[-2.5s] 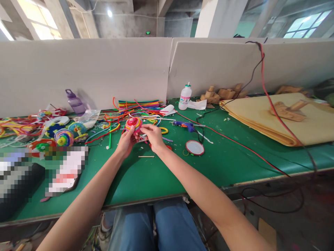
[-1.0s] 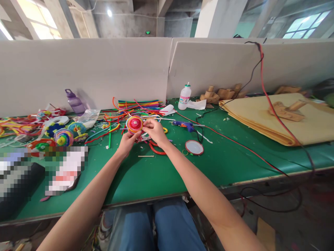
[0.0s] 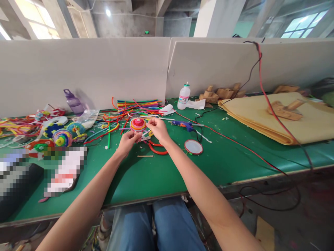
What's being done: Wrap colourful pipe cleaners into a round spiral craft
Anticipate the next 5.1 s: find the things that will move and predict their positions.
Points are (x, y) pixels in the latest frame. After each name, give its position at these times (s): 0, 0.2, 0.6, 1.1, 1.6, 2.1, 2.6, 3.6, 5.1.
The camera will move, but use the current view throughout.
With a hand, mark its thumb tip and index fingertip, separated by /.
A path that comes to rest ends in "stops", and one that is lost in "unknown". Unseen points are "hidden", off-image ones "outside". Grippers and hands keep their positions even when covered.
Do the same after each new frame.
multicoloured pipe cleaner spiral: (138, 124) (137, 125) (134, 123) (134, 124) (134, 123) (132, 124) (131, 123) (136, 126) (134, 123)
left hand: (143, 133)/(140, 139) (143, 132)/(141, 136) (140, 131)/(139, 133) (141, 132)/(139, 134) (142, 132)/(140, 134) (142, 132)/(139, 134) (139, 131)/(137, 132) (144, 134)/(140, 135) (137, 129)/(137, 131)
right hand: (146, 123)/(148, 124) (146, 124)/(147, 125) (143, 125)/(146, 125) (143, 122)/(145, 124) (144, 124)/(148, 127) (142, 122)/(146, 127) (143, 120)/(145, 125) (142, 124)/(145, 126) (137, 131)/(138, 135)

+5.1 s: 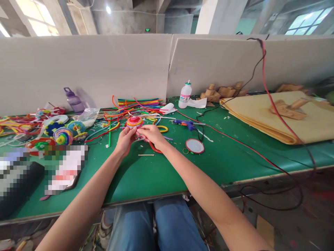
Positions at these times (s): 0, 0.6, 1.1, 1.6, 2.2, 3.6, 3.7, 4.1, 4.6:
right hand: (138, 130)/(139, 134) (137, 129)/(140, 134) (137, 127)/(140, 130) (138, 126)/(142, 128) (139, 126)/(143, 128) (137, 130)/(138, 129) stops

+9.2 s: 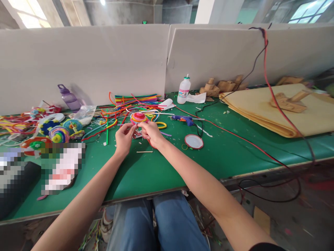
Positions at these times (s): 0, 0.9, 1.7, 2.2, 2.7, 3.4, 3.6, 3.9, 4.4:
multicoloured pipe cleaner spiral: (139, 119) (139, 118) (134, 121) (131, 120) (132, 120) (130, 121) (132, 119) stops
left hand: (137, 125)/(136, 126) (139, 126)/(137, 128) (133, 123)/(131, 128) (132, 123)/(130, 129) (131, 123)/(130, 128) (127, 123)/(128, 126) (129, 122)/(129, 125) (131, 122)/(130, 126) (128, 125)/(128, 124)
right hand: (138, 125)/(146, 128) (135, 122)/(144, 126) (141, 123)/(136, 127) (142, 122)/(142, 124) stops

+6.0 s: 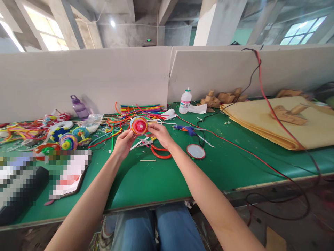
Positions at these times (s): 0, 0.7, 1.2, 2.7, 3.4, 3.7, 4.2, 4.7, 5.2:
blue hot glue gun: (187, 129) (187, 129) (187, 129) (187, 129) (186, 129) (182, 116) (171, 118) stops
left hand: (134, 132)/(134, 131) (132, 130)/(131, 130) (136, 132)/(137, 132) (141, 135)/(140, 133) (146, 138)/(145, 137) (142, 136)/(143, 136) stops
right hand: (147, 128)/(147, 127) (146, 126)/(146, 128) (148, 124)/(148, 128) (154, 119)/(153, 118) (184, 128)/(193, 125) (183, 123)/(190, 120) (173, 128)/(180, 125) (173, 129)/(179, 127) (174, 129)/(179, 128)

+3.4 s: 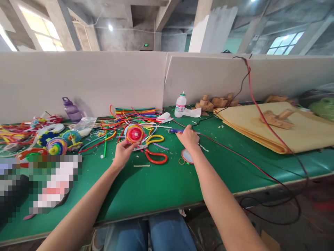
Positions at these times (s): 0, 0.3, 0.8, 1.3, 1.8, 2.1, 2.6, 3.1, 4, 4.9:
multicoloured pipe cleaner spiral: (135, 135) (133, 132) (134, 133) (134, 133) (134, 133) (134, 133) (134, 134) (136, 136) (120, 129) (138, 135)
blue hot glue gun: (181, 132) (176, 120) (165, 122) (164, 123) (164, 123) (164, 123) (163, 123) (165, 123) (181, 132) (183, 134)
left hand: (140, 143)/(139, 141) (136, 141)/(137, 141) (137, 142)/(138, 142) (138, 142)/(138, 142) (137, 142)/(137, 142) (137, 142)/(137, 142) (137, 142)/(138, 144) (139, 145)/(140, 146) (127, 135)/(127, 135) (141, 144)/(141, 144)
right hand: (179, 132)/(187, 129) (177, 127)/(184, 124) (168, 133)/(174, 130) (168, 133)/(174, 131) (169, 133)/(174, 132) (169, 133)/(173, 132) (169, 132)/(174, 131) (169, 131)/(175, 130) (185, 134)/(189, 131) (152, 140)/(156, 144)

